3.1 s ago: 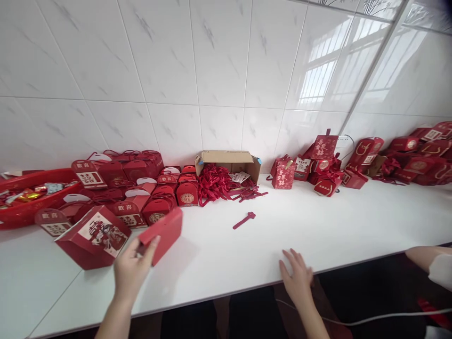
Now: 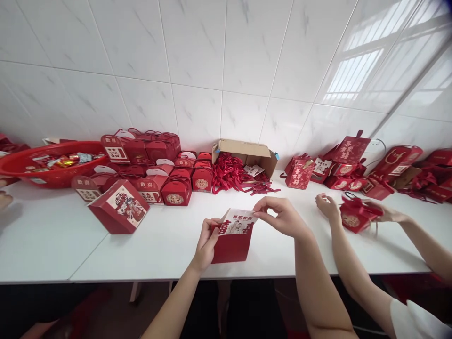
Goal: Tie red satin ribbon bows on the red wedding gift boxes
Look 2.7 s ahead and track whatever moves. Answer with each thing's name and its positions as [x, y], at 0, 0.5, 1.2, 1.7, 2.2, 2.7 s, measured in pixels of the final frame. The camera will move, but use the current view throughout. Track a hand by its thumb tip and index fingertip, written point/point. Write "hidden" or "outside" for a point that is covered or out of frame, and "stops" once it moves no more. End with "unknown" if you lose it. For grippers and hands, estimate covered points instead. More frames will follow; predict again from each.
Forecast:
illustrated wedding card: [237, 223] [232, 239] [234, 240] [232, 244] stops
short red ribbon strap: [255, 212] [255, 212] [255, 212] [254, 210] [252, 221] [256, 262]
right hand: [255, 213]/[256, 215] [239, 228]/[239, 228] [265, 202]/[252, 205] [259, 208]/[260, 204] [259, 220]/[257, 215] [266, 278]/[263, 256]

